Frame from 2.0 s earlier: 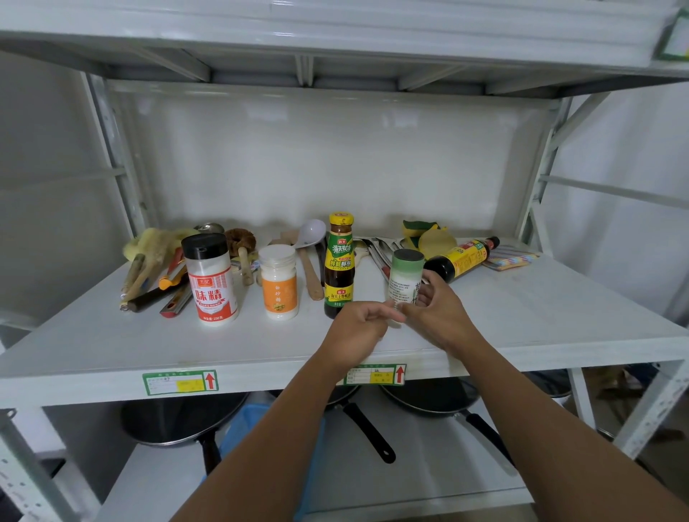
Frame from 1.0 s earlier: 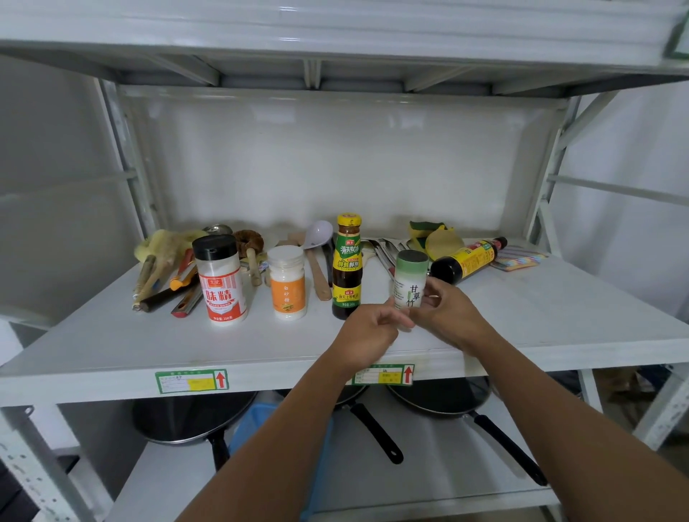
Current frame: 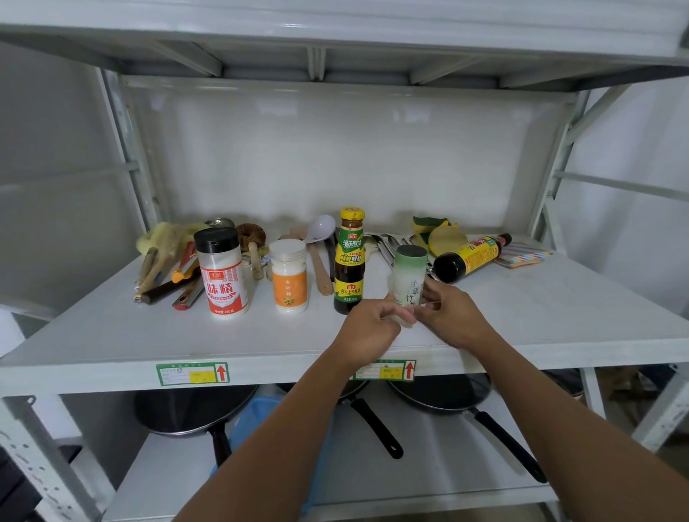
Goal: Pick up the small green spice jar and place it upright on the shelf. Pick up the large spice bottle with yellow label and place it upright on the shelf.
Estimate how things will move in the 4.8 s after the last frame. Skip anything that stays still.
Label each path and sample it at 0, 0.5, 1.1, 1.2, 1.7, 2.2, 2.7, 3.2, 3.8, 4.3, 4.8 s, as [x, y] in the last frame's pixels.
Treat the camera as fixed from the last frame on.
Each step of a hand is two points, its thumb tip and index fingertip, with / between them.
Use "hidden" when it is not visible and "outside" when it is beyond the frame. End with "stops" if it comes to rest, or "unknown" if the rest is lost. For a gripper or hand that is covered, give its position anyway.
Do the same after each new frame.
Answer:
left hand: [390, 329]/[417, 321] [390, 330]/[416, 322] [389, 329]/[416, 323] [389, 331]/[416, 323] [389, 329]/[417, 323] [389, 331]/[417, 323] [385, 325]/[411, 320] [380, 319]/[398, 318] [394, 324]/[406, 318] [399, 317]/[406, 321] [395, 320]/[402, 327]
right hand: [406, 307]/[403, 281] [406, 308]/[404, 283] [408, 309]/[406, 282] [408, 309]/[405, 282] [408, 309]/[406, 280] [408, 309]/[405, 281] [408, 308]/[407, 281] [442, 292]/[445, 283] [466, 276]/[471, 289] [440, 247]/[466, 265] [445, 249]/[459, 259]

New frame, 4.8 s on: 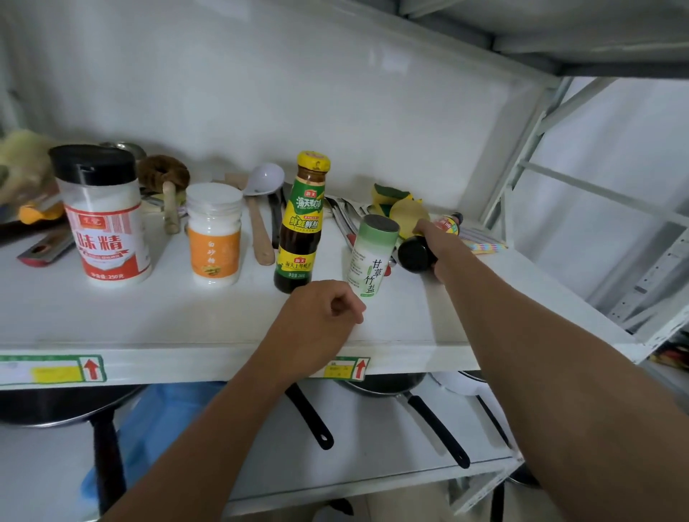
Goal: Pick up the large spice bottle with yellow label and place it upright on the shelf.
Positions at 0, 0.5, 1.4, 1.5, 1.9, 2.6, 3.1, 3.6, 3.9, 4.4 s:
large dark soy sauce bottle with yellow label: [431, 241] [451, 239] [470, 237] [470, 236] [466, 232] [456, 228] stops
left hand: [352, 309]/[361, 319] [350, 309]/[360, 319] [376, 344]/[407, 335] [403, 356]/[434, 334] [435, 325]/[436, 277] [423, 326]/[427, 277] [421, 328]/[427, 281] [409, 324]/[417, 277] [409, 326]/[429, 297] [413, 327]/[418, 283]
right hand: [411, 226]/[421, 239] [432, 242]/[438, 245] [432, 273]/[453, 243] [431, 273]/[453, 244] [428, 277]/[446, 243] [427, 298]/[430, 256] [427, 295]/[433, 262] [421, 296]/[439, 265] [417, 291]/[437, 262] [416, 290]/[440, 264]

